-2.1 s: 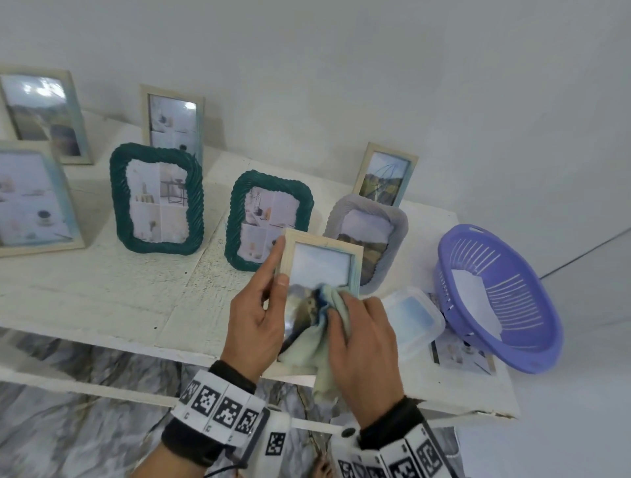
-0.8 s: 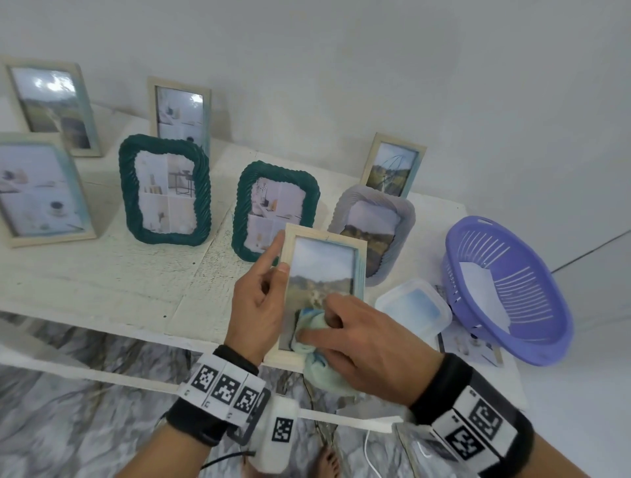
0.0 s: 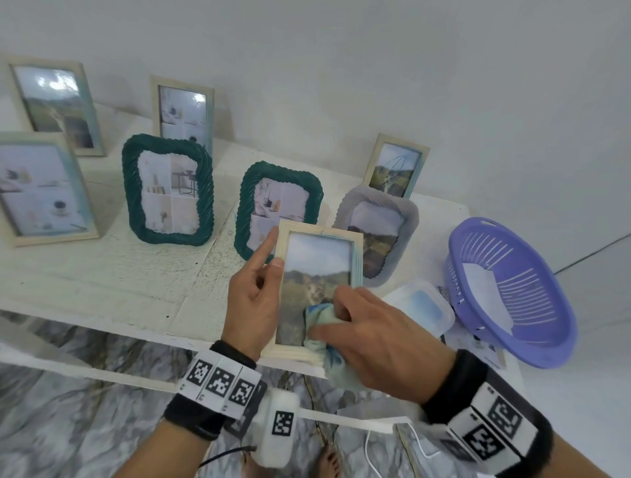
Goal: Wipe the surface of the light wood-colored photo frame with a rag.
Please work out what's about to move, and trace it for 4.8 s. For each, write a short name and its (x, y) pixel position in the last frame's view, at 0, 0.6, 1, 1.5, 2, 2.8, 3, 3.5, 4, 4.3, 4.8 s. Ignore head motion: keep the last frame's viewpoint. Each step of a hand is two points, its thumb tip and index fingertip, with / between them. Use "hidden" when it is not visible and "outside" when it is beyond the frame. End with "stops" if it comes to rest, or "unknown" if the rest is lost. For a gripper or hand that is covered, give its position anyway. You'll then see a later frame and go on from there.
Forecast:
light wood photo frame with cat picture: (314, 294) (309, 294) (301, 291) (305, 297) (312, 295) (330, 297) (335, 297) (372, 297) (396, 286) (366, 179) (308, 68)
pale green rag: (327, 337) (335, 336) (416, 306) (409, 302) (407, 270) (416, 279) stops
shallow clear plastic container: (421, 309) (421, 309) (421, 309) (401, 313) (403, 288) (421, 287) stops
left hand: (276, 259)/(274, 228) (271, 262)/(270, 230) (262, 261)/(262, 228) (270, 265)/(271, 235) (274, 263)/(277, 232) (348, 271)/(350, 276) (360, 271)/(358, 285) (406, 271)/(375, 248) (344, 204)/(380, 239) (323, 69)/(357, 140) outside/(303, 46)
right hand: (335, 345)/(320, 341) (342, 345)/(333, 343) (434, 282)/(428, 263) (413, 300)/(420, 300) (408, 290)/(415, 266) (344, 310)/(339, 289) (342, 313)/(352, 291) (410, 297)/(385, 297) (467, 254)/(417, 262) (434, 155)/(413, 147) (346, 25)/(349, 27)

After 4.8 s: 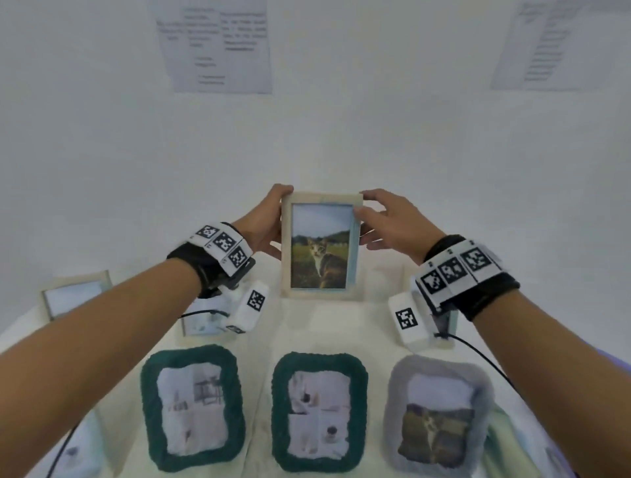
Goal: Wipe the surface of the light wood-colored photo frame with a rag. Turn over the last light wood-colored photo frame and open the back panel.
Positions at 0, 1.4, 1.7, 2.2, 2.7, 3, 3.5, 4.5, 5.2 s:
light wood photo frame with cat picture: (321, 245) (314, 294) stops
light wood photo frame with scribbled glass: (431, 302) (431, 302) (431, 302) (436, 288) (520, 264) (532, 392) outside outside outside
cat photo print: (431, 302) (431, 302) (431, 302) (436, 288) (520, 264) (531, 392) outside hidden hidden
left hand: (290, 189)/(311, 222) (331, 230)/(331, 235) (397, 264)/(396, 256) (409, 252)/(407, 251) (472, 194)/(465, 214) (473, 304)/(466, 315) outside outside outside
right hand: (353, 207)/(354, 200) (387, 231)/(385, 234) (459, 252)/(462, 246) (467, 269)/(465, 259) (582, 247)/(565, 237) (607, 372)/(576, 348) outside outside outside

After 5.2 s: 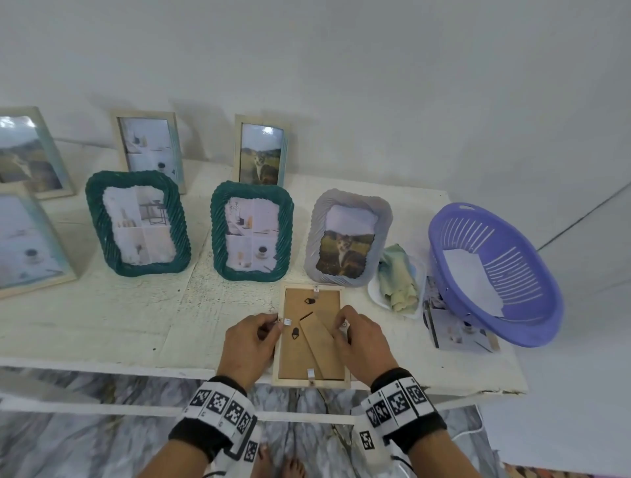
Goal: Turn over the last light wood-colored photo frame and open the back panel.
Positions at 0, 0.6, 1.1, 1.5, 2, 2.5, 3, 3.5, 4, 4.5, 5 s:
light wood photo frame with scribbled glass: (312, 335) (313, 341) (311, 351) (310, 354) (311, 355) (309, 354) (310, 352) (309, 352) (307, 352) (293, 354) (304, 349)
brown back panel with stand: (312, 334) (314, 341) (311, 350) (309, 352) (312, 353) (311, 353) (310, 352) (310, 350) (309, 352) (318, 340) (371, 352)
left hand: (282, 321)/(280, 316) (290, 323)/(281, 326) (287, 321)/(280, 328) (285, 324)/(277, 331) (285, 327)/(277, 333) (285, 329)/(275, 328) (285, 330)/(275, 327) (284, 328)/(274, 326) (282, 329)/(276, 319) stops
right hand: (338, 332)/(338, 325) (343, 336)/(347, 327) (342, 323)/(352, 322) (314, 302)/(334, 295) (328, 295)/(337, 296) (311, 395)/(328, 395) (310, 414)/(307, 390) (324, 405)/(327, 395) (310, 377)/(336, 361) (324, 355)/(343, 342) (376, 371)/(393, 352)

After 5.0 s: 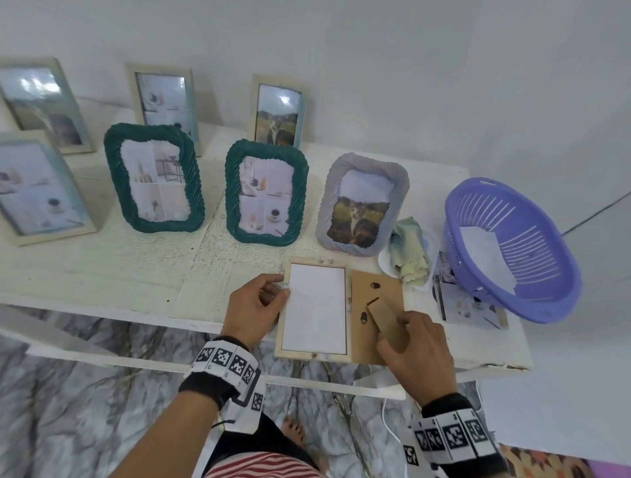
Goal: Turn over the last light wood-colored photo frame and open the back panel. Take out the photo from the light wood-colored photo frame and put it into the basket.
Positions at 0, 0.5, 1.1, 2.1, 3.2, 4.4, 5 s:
cat photo print: (315, 309) (315, 309) (307, 306) (314, 287) (374, 301) (473, 311) (476, 309)
purple plastic basket: (513, 249) (513, 249) (513, 249) (513, 249) (513, 249) (540, 252) (519, 256)
left hand: (285, 290)/(283, 278) (284, 292)/(282, 278) (284, 290)/(282, 277) (280, 272)/(281, 268) (362, 293)/(376, 297) (459, 284)/(451, 287) (474, 255)/(459, 243)
right hand: (381, 337)/(399, 321) (377, 336)/(396, 317) (283, 343)/(314, 272) (289, 322)/(323, 251) (396, 317)/(403, 288) (524, 316)/(516, 302) (522, 233)/(515, 223)

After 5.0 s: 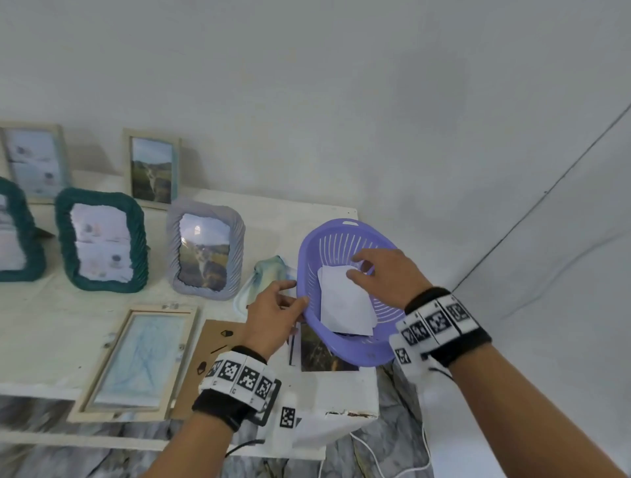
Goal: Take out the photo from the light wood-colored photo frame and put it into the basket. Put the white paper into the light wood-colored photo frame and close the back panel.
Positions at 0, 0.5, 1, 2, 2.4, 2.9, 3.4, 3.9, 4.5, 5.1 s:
brown back panel with stand: (210, 361) (210, 361) (210, 361) (210, 361) (210, 361) (210, 361) (207, 365) (196, 368) (134, 357) (136, 361)
white paper sheet: (346, 300) (342, 302) (340, 287) (49, 308) (1, 357) outside outside stops
left hand: (304, 293)/(297, 281) (304, 297)/(297, 281) (304, 295)/(295, 279) (140, 303)/(141, 295) (95, 348)/(114, 329) (87, 351)/(114, 333) (84, 351)/(113, 329) (85, 351)/(113, 331) (83, 351)/(112, 329) (89, 352)/(114, 331)
right hand: (348, 270)/(351, 260) (340, 300)/(342, 274) (342, 257)/(336, 248) (204, 308)/(204, 299) (170, 346)/(174, 338) (150, 352)/(177, 335) (202, 372)/(230, 357) (195, 379)/(219, 366) (134, 369)/(161, 357) (134, 366)/(164, 349)

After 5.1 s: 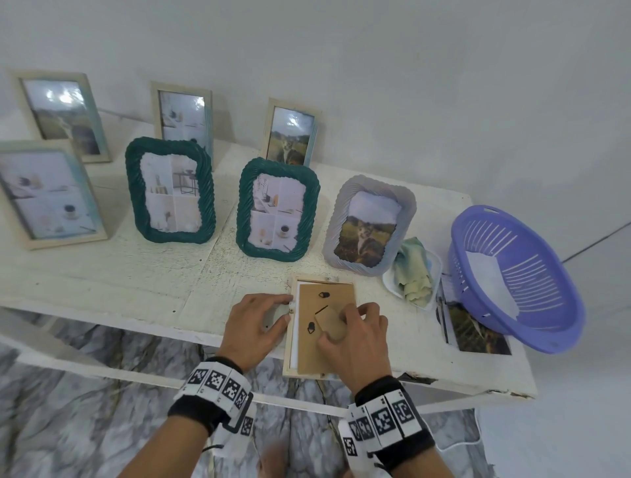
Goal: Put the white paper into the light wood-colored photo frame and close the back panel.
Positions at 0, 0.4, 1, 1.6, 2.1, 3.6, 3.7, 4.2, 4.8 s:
left hand: (287, 315)/(291, 297) (289, 314)/(292, 297) (298, 324)/(293, 296) (297, 323)/(292, 298) (296, 322)/(302, 306) (296, 321)/(293, 293) stops
right hand: (323, 331)/(341, 318) (319, 330)/(333, 326) (356, 325)/(352, 315) (349, 320)/(357, 317) (349, 321)/(355, 317) (322, 375)/(331, 308) (327, 379)/(327, 319) (334, 360)/(324, 337) (324, 361)/(323, 336)

